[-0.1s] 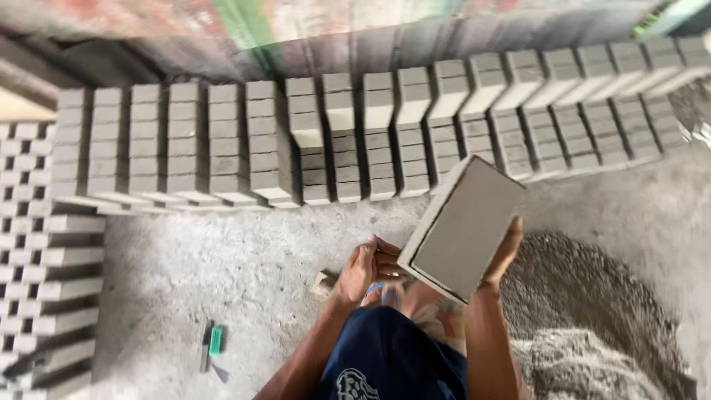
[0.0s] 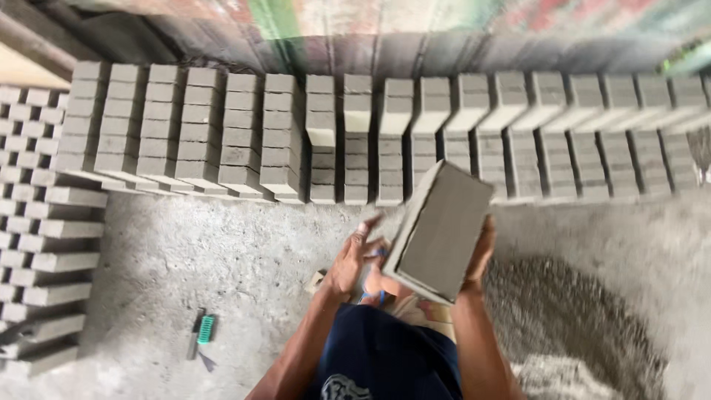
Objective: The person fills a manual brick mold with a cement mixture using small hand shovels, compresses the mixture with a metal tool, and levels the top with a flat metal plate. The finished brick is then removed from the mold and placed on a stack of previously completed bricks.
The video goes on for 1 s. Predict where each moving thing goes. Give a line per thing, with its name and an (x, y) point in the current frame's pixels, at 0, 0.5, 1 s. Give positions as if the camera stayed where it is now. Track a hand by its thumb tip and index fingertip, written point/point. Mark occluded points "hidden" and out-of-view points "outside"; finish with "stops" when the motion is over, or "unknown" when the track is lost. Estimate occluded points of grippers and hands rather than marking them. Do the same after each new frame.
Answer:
dark gray wet cement brick: (440, 231) (326, 114) (316, 146)
left hand: (362, 233)/(377, 224) (266, 95)/(279, 76) (296, 141)/(301, 141)
right hand: (489, 231)/(484, 213) (366, 98)/(343, 86) (331, 140)/(327, 135)

